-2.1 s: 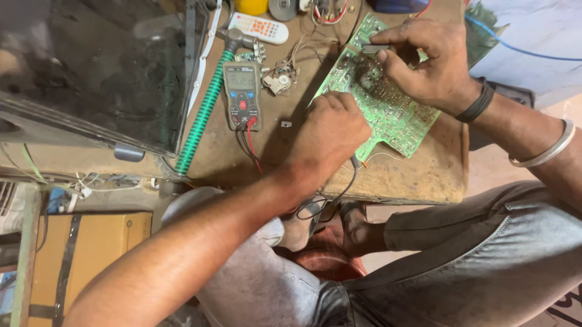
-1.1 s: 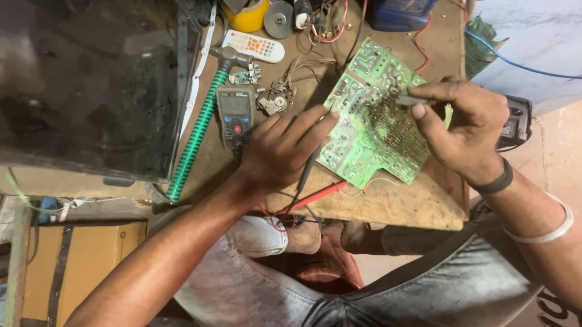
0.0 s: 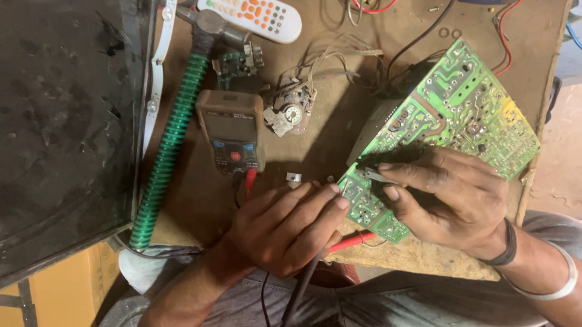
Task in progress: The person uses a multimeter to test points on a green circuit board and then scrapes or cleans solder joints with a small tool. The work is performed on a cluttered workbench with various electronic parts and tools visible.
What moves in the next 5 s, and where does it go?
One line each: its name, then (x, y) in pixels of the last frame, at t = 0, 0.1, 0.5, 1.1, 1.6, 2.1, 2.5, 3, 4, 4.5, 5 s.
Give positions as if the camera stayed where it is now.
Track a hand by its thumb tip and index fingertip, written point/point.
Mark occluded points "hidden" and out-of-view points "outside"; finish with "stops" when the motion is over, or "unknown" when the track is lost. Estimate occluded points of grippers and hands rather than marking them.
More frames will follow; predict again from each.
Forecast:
left hand: (341, 227)/(340, 200) (341, 223)/(340, 201) (348, 228)/(348, 203) (353, 249)/(341, 208) (347, 264)/(334, 208) (345, 243)/(338, 205) (340, 231)/(337, 207) (340, 227)/(337, 206) (336, 222)/(341, 205) stops
right hand: (389, 183)/(390, 167) (392, 184)/(393, 170) (386, 188)/(391, 172) (379, 189)/(383, 174) (383, 184)/(385, 171) stops

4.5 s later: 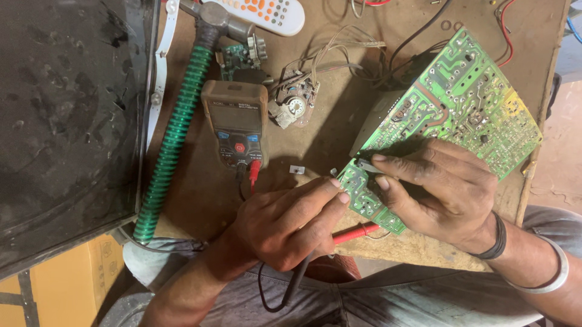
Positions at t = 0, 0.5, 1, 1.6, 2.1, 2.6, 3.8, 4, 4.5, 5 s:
green circuit board: (439, 132) (440, 129) (442, 128) (442, 129) (442, 130) (445, 125) (447, 133) (439, 138) (440, 163) (440, 163)
black multimeter probe: (312, 241) (312, 240) (314, 238) (315, 239) (321, 211) (327, 206) (323, 215) (319, 223) (343, 255) outside
small flat metal scraper: (371, 167) (372, 166) (373, 165) (372, 166) (390, 168) (388, 168) (431, 165) (454, 160) (457, 156) (483, 160)
grey digital multimeter: (237, 124) (237, 124) (237, 124) (237, 124) (237, 124) (237, 124) (237, 124) (237, 124) (237, 124) (230, 111)
left hand: (334, 209)/(339, 193) (335, 209)/(339, 192) (332, 209)/(340, 192) (337, 212)/(341, 192) (331, 187)/(349, 164) (345, 186)/(355, 170) (334, 189)/(360, 171) (329, 196)/(358, 175) (378, 223)/(392, 184) outside/(510, 14)
right hand: (381, 171)/(382, 155) (380, 171)/(382, 156) (384, 170)/(382, 154) (380, 169)/(381, 153) (396, 170)/(402, 153) (395, 172)/(401, 155) (443, 172)/(450, 153) (465, 172)/(474, 151) (462, 167)/(472, 151) (489, 170)/(501, 153)

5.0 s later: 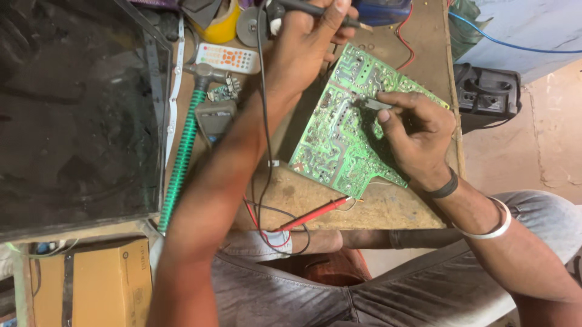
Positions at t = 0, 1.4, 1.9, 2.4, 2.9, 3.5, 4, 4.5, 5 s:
green circuit board: (366, 124) (358, 114) (365, 127) (364, 132) (366, 126) (373, 117) (376, 116) (377, 109) (373, 109)
black multimeter probe: (321, 12) (319, 29) (348, 32) (342, 38) (351, 48) (357, 29) (340, 27) (341, 26) (343, 31)
small flat metal scraper: (376, 105) (384, 80) (412, 97) (401, 104) (402, 105) (407, 85) (401, 97) (384, 101) (382, 98)
left hand: (340, 4)/(351, 19) (344, 22)/(349, 34) (376, 38)/(379, 46) (371, 44)/(374, 51) (371, 52)/(366, 59) (383, 33)/(371, 45) (367, 31)/(368, 39) (365, 29)/(365, 41) (363, 28)/(361, 44)
right hand: (383, 110)/(385, 97) (388, 84)/(391, 72) (414, 99)/(420, 85) (404, 112)/(408, 97) (402, 117)/(406, 102) (409, 102)/(413, 84) (404, 100)/(410, 88) (385, 107)/(391, 94) (384, 104)/(390, 92)

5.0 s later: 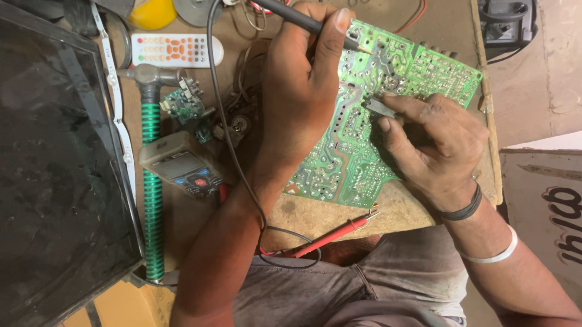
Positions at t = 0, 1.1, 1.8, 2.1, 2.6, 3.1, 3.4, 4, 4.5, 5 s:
green circuit board: (370, 115) (382, 107) (387, 110) stops
black multimeter probe: (309, 24) (343, 38) hidden hidden hidden hidden hidden hidden hidden hidden
left hand: (340, 18)/(342, 38) (348, 22)/(332, 55) (348, 24)/(331, 62) (346, 27)/(321, 75) (339, 34)/(318, 73) (334, 35)/(315, 70) (334, 38)/(315, 70) (334, 42)/(318, 69) (329, 45)/(316, 68) (331, 46)/(316, 71)
right hand: (385, 117)/(392, 99) (390, 112)/(403, 109) (390, 112)/(401, 106) stops

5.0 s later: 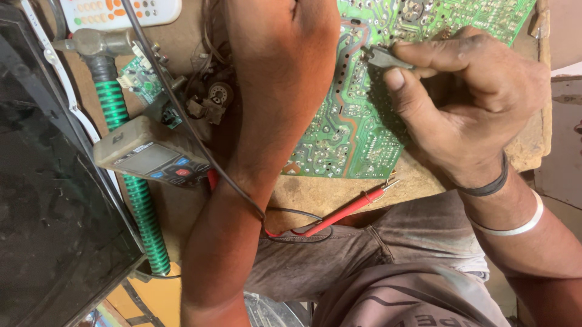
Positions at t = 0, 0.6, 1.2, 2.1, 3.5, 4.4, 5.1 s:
green circuit board: (392, 64) (394, 65) (398, 64) (418, 38) (388, 57) (409, 39) (406, 37)
small flat metal scraper: (389, 60) (393, 57) (556, 19) (421, 119) (445, 90) (438, 56) (420, 68)
left hand: outside/(295, 16) outside/(297, 19) outside/(299, 12) outside outside outside outside
right hand: (397, 73)/(408, 58) (402, 78)/(415, 60) (532, 49)/(531, 41) (425, 126)/(423, 99) (423, 99)/(467, 71) (442, 71)/(465, 51) (426, 79)/(444, 57)

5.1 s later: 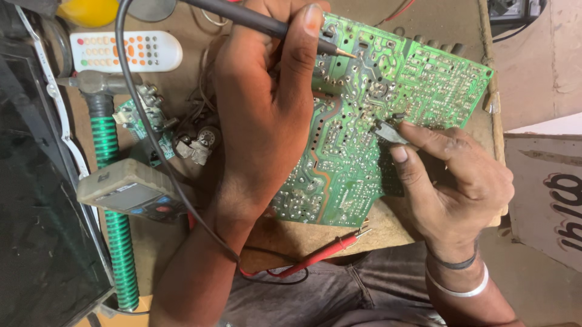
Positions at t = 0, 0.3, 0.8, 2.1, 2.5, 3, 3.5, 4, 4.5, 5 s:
black multimeter probe: (266, 25) (264, 23) (261, 16) (257, 16) (256, 16) (262, 20) (267, 20) (266, 22) (266, 25) (260, 27)
small flat metal scraper: (392, 134) (393, 133) (395, 132) (392, 139) (396, 139) (393, 140) (391, 140) (386, 144) (386, 148) (362, 168)
left hand: (313, 8)/(309, 50) (309, 8)/(311, 44) (307, 10)/(314, 34) (318, 7)/(319, 26) (315, 11)/(316, 35) (315, 14)/(317, 35) (310, 12)/(316, 37) (314, 12)/(306, 61) (309, 15)/(306, 55) (304, 13)/(306, 43)
right hand: (397, 144)/(413, 128) (398, 141)/(414, 123) (400, 143)/(415, 126) (396, 150)/(413, 129) (397, 149)/(415, 132) (397, 150)/(414, 130) (395, 149)/(413, 132) (390, 150)/(409, 134) (392, 153)/(409, 138) (369, 173)/(378, 159)

